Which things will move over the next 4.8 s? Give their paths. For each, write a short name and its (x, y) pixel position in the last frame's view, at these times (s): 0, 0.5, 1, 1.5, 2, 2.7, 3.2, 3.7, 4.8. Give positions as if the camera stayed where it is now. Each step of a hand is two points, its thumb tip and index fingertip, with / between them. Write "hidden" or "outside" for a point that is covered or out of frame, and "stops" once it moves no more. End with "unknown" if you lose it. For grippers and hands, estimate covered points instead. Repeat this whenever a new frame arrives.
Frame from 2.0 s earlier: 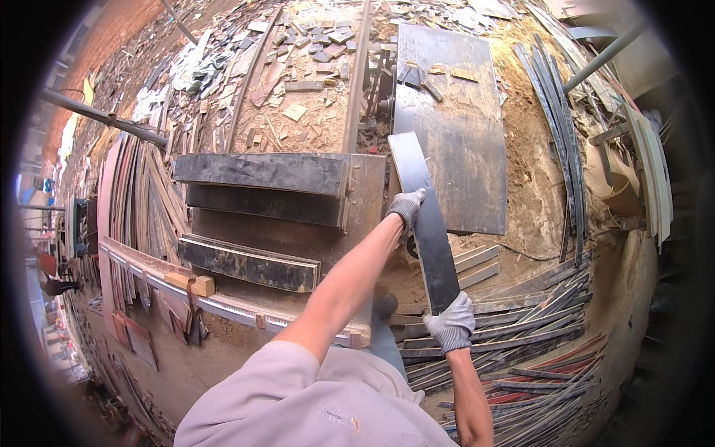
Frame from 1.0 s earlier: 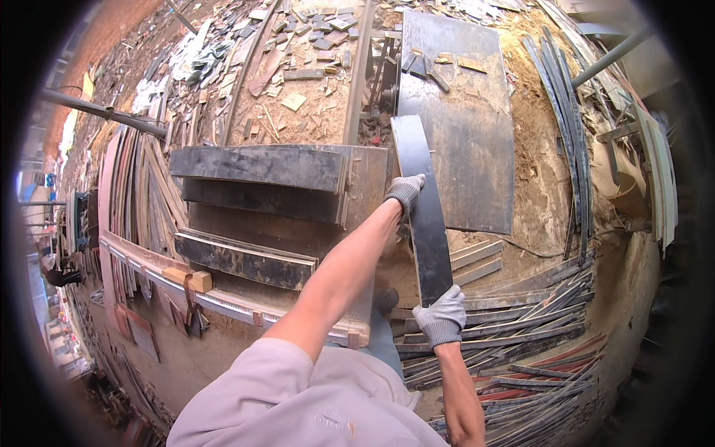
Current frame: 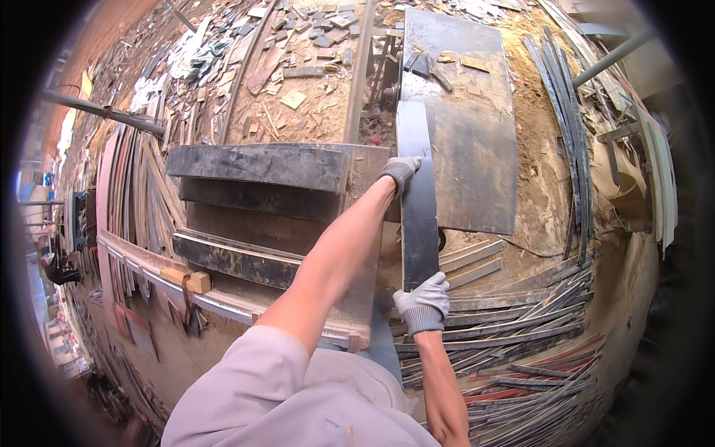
bundle of dark plywood strips: (419, 196) (445, 218) (498, 288) (437, 252) (432, 223) (432, 211) (430, 205) (428, 201) (421, 192)
left hand: (419, 158)/(409, 169) (459, 203)/(467, 205) (497, 289)/(523, 267) (445, 297)/(465, 297) (421, 217)/(399, 188) (422, 178)/(417, 189) (422, 175)/(411, 185) (422, 172)/(409, 181) (419, 159)/(406, 167)
right hand: (400, 292)/(438, 281) (388, 330)/(429, 306) (490, 362)/(550, 341) (433, 344)/(468, 327) (429, 314)/(464, 299) (428, 302)/(462, 288) (426, 299)/(460, 285) (422, 295)/(457, 282) (408, 282)/(445, 271)

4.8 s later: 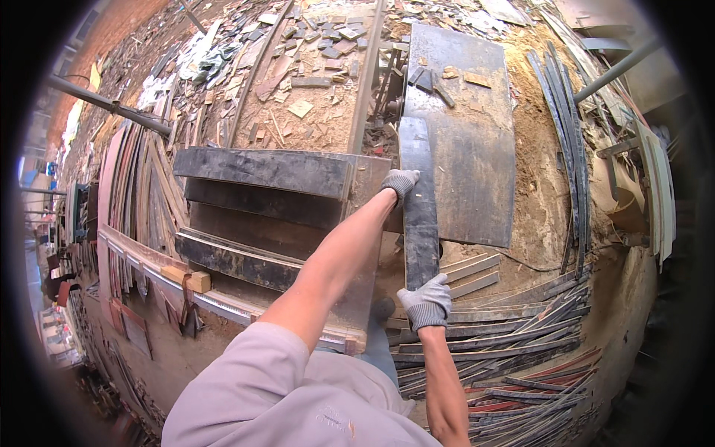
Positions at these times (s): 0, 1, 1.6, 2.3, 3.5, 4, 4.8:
bundle of dark plywood strips: (420, 203) (240, 271) stops
bundle of dark plywood strips: (261, 201) (261, 201) (261, 201) (264, 203) (402, 263) (417, 263) (435, 251)
left hand: (419, 172)/(406, 179) (234, 258)/(234, 273) (230, 244)/(207, 253) (279, 205)/(279, 217) (413, 267)/(427, 262) (423, 265)/(441, 262) (428, 207)/(424, 218)
right hand: (405, 290)/(441, 281) (314, 308)/(309, 267) (340, 227)/(361, 215) (331, 243)/(353, 230) (384, 398)/(436, 346) (388, 395)/(443, 348) (426, 356)/(460, 313)

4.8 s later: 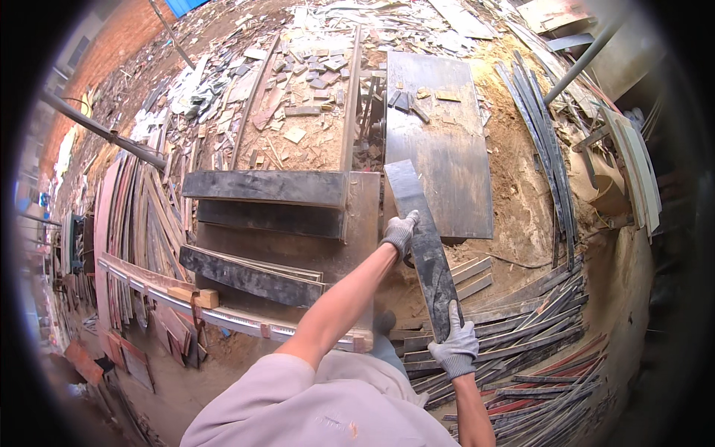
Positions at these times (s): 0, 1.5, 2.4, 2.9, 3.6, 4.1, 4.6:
bundle of dark plywood strips: (427, 248) (418, 226) (412, 214) (412, 220) (421, 224) (455, 266) (424, 251)
left hand: (416, 212)/(414, 223) (408, 190)/(402, 202) (406, 178)/(395, 188) (404, 185)/(395, 196) (431, 204)/(436, 206) (475, 300)/(500, 287) (424, 282)/(455, 275)
right hand: (432, 345)/(457, 299) (424, 312)/(445, 268) (407, 297)/(434, 254) (411, 308)/(435, 262) (400, 322)/(434, 281) (496, 350)/(527, 299) (428, 335)/(465, 296)

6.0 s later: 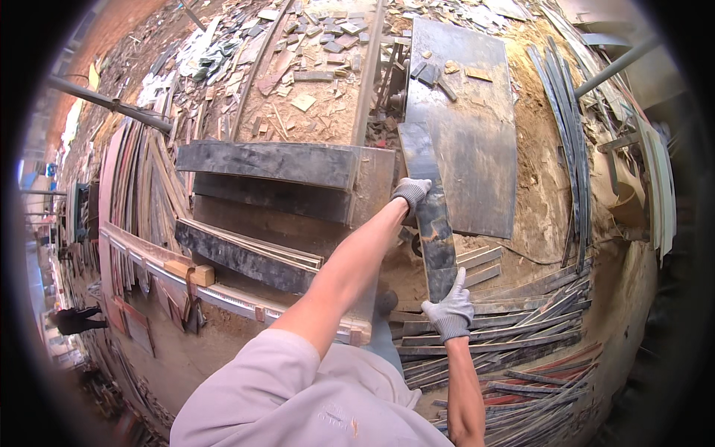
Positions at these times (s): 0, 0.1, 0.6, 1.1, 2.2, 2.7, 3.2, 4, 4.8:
bundle of dark plywood strips: (431, 212) (432, 212) (432, 206) (430, 202) (431, 221) (281, 277) (245, 253) stops
bundle of scuffed dark plywood strips: (269, 196) (269, 196) (269, 196) (269, 196) (269, 196) (269, 196) (269, 196) (269, 210) (343, 271)
left hand: (428, 181)/(418, 191) (430, 182)/(419, 191) (429, 179)/(419, 185) (428, 173)/(417, 179) (442, 203)/(418, 201) (272, 261)/(274, 269) (234, 235)/(248, 237) (274, 198)/(268, 209) (270, 246)/(365, 203)
right hand: (427, 305)/(470, 269) (427, 304)/(470, 268) (428, 301)/(471, 265) (423, 296)/(467, 262) (400, 328)/(438, 289) (379, 331)/(382, 289) (316, 293)/(309, 241) (340, 248)/(377, 219) (413, 391)/(365, 350)

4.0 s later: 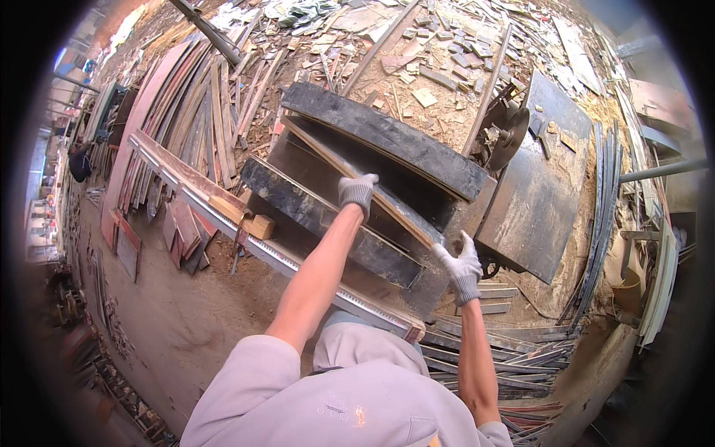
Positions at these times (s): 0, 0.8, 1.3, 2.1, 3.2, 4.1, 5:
bundle of scuffed dark plywood strips: (366, 186) (491, 275) (511, 280) (504, 298) (501, 287) (593, 293) (534, 314)
left hand: (376, 176)/(358, 183) (466, 239)/(535, 232) (528, 275)/(528, 278) (528, 260)/(527, 271) (523, 233)/(517, 241) (581, 307)/(593, 289) (567, 278)/(558, 288)
right hand: (433, 248)/(465, 233) (484, 388)/(443, 348) (439, 384)/(492, 348) (446, 379)/(495, 344) (466, 357)/(506, 325) (550, 417)/(552, 391) (460, 387)/(512, 364)

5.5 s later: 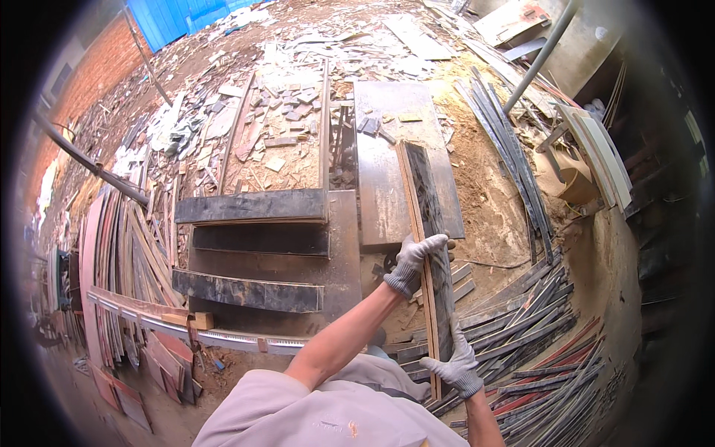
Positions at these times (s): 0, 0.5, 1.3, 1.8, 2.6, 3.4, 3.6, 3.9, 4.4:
bundle of scuffed dark plywood strips: (429, 260) (419, 268) (397, 239) (394, 234) (391, 228) (387, 225) (386, 222) (385, 225) (454, 247)
left hand: (439, 237)/(445, 234) (419, 245)/(432, 242) (384, 214)/(383, 223) (383, 209)/(381, 216) (381, 203)/(377, 211) (378, 197)/(374, 208) (376, 192)/(370, 202) (382, 193)/(389, 197) (457, 259)/(468, 229)
right hand: (420, 363)/(457, 313) (418, 366)/(452, 314) (417, 311)/(431, 266) (410, 306)/(425, 261) (405, 300)/(421, 254) (395, 296)/(413, 250) (390, 290)/(409, 245) (386, 295)/(409, 252) (473, 318)/(494, 270)

